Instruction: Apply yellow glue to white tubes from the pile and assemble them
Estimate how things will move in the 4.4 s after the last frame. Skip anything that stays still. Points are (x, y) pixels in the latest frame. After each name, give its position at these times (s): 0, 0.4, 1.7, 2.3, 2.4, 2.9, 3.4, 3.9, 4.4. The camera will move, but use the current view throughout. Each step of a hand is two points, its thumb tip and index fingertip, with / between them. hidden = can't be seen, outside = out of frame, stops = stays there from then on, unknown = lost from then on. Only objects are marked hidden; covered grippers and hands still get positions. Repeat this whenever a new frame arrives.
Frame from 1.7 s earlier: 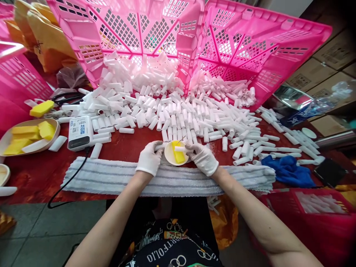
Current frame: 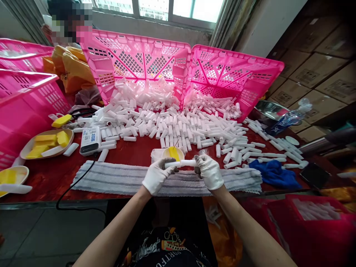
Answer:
white plastic tube: (189, 162) (184, 176) hidden hidden hidden hidden hidden hidden hidden
white tube cap: (172, 165) (178, 176) hidden hidden hidden hidden hidden hidden hidden
white plastic tube: hidden hidden (210, 152) (180, 153) (180, 154) (179, 157) (179, 161) (178, 165) (192, 166)
white tube cap: hidden hidden (162, 150) (163, 148) (163, 148) (162, 149) (162, 149) (162, 150) (179, 169)
left hand: (178, 165)/(174, 159) (180, 165)/(180, 175) (160, 148)/(156, 147) (165, 150)/(163, 146) (165, 150)/(163, 146) (165, 150)/(163, 146) (165, 150)/(163, 146) (164, 150)/(162, 146) (183, 171)/(182, 165)
right hand: (195, 154)/(195, 163) (188, 168)/(191, 175) (215, 145)/(212, 148) (184, 155)/(183, 151) (184, 156)/(183, 151) (183, 158)/(182, 153) (183, 163)/(182, 159) (180, 167)/(180, 167) (199, 156)/(197, 162)

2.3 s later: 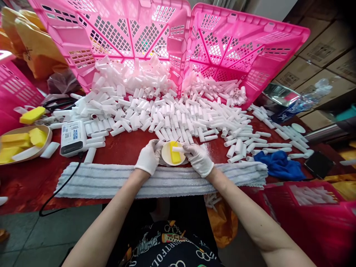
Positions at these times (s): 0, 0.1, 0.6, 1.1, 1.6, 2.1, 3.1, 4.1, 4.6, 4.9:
white plastic tube: (179, 149) (179, 150) (179, 154) (178, 158) (177, 163) (194, 166) (209, 196) (237, 203) hidden hidden
white tube cap: (159, 144) (159, 144) (159, 145) (159, 145) (158, 146) (179, 171) (201, 195) (226, 202) hidden hidden
left hand: (162, 146)/(160, 142) (162, 146)/(160, 142) (162, 147)/(160, 142) (162, 147)/(160, 142) (161, 147)/(159, 142) (184, 174)/(182, 166) (200, 179)/(200, 194) (207, 180)/(202, 184) (150, 148)/(147, 141) (138, 127)/(130, 120)
right hand: (184, 151)/(182, 147) (184, 152)/(182, 147) (183, 155)/(181, 149) (183, 160)/(182, 155) (180, 165)/(180, 164) (202, 155)/(199, 161) (220, 183)/(215, 192) (246, 188)/(242, 198) unknown

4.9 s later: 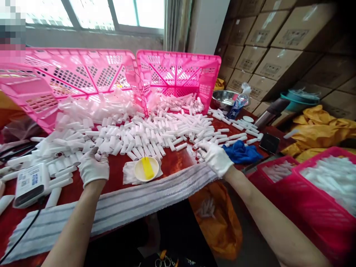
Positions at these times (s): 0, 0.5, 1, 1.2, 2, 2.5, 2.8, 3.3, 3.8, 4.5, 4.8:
thin metal needle: hidden hidden hidden hidden (143, 157) (146, 168) (154, 165) (164, 163) (155, 174) (151, 167) (150, 163)
left hand: (106, 153)/(97, 148) (115, 146)/(112, 144) (119, 150)/(122, 147) (120, 152)/(123, 146) (146, 185)/(139, 161) (146, 184)/(139, 161) (146, 185)/(138, 161) (146, 184)/(139, 160) stops

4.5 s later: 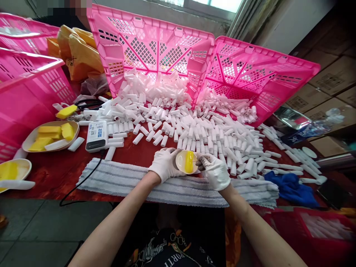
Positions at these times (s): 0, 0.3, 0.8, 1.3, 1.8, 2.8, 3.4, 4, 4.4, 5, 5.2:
thin metal needle: (192, 161) (191, 157) (191, 151) (193, 151) (195, 151) (190, 151) stops
white plastic tube: hidden hidden hidden hidden hidden (217, 163) (204, 160) (193, 160) (193, 162) (192, 166) (195, 168)
white tube cap: hidden hidden hidden hidden hidden hidden hidden hidden (167, 144) (174, 151) (174, 152)
left hand: (187, 174)/(182, 151) (186, 174)/(183, 150) (186, 175)/(184, 152) (185, 174)/(184, 153) (186, 174)/(185, 153) (173, 165)/(182, 153) (163, 155)/(173, 147) (172, 141)/(169, 135) (170, 147)/(168, 143) (176, 153)/(173, 149) (176, 154)/(173, 150)
right hand: (199, 156)/(197, 158) (200, 155)/(198, 157) (198, 145)/(197, 150) (192, 163)/(190, 165) (200, 141)/(198, 147) (213, 161)/(219, 165) (210, 161)/(201, 156) (197, 162)/(193, 156) (198, 165)/(196, 158) (196, 170)/(195, 163) (198, 171)/(198, 164)

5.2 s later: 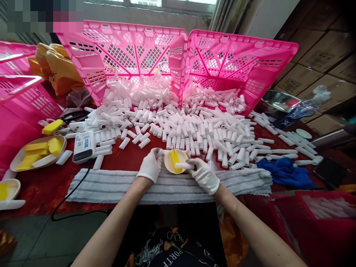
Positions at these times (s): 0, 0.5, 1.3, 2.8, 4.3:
white plastic tube: (183, 165) (191, 157) (194, 174) hidden hidden
white tube cap: (161, 153) (162, 153) (181, 175) hidden hidden
white plastic tube: hidden hidden hidden (209, 153) (183, 168)
left hand: (163, 154)/(160, 150) (163, 155)/(161, 151) (183, 174)/(184, 174) (151, 144)/(148, 141) (161, 156)/(160, 151)
right hand: (186, 168)/(187, 161) (190, 160)/(188, 156) (198, 167)/(197, 168) (206, 153)/(205, 150) (184, 171)/(185, 163)

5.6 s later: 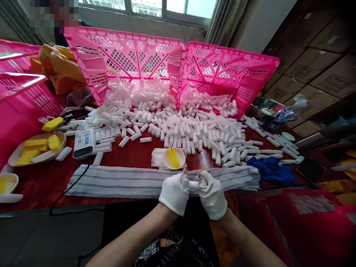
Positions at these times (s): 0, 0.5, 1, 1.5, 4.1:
white plastic tube: hidden hidden (201, 149) (177, 157) hidden
left hand: (187, 173)/(189, 184) (150, 143)/(149, 135) (158, 152)/(157, 146) (163, 151)/(162, 149) (131, 139)/(124, 137)

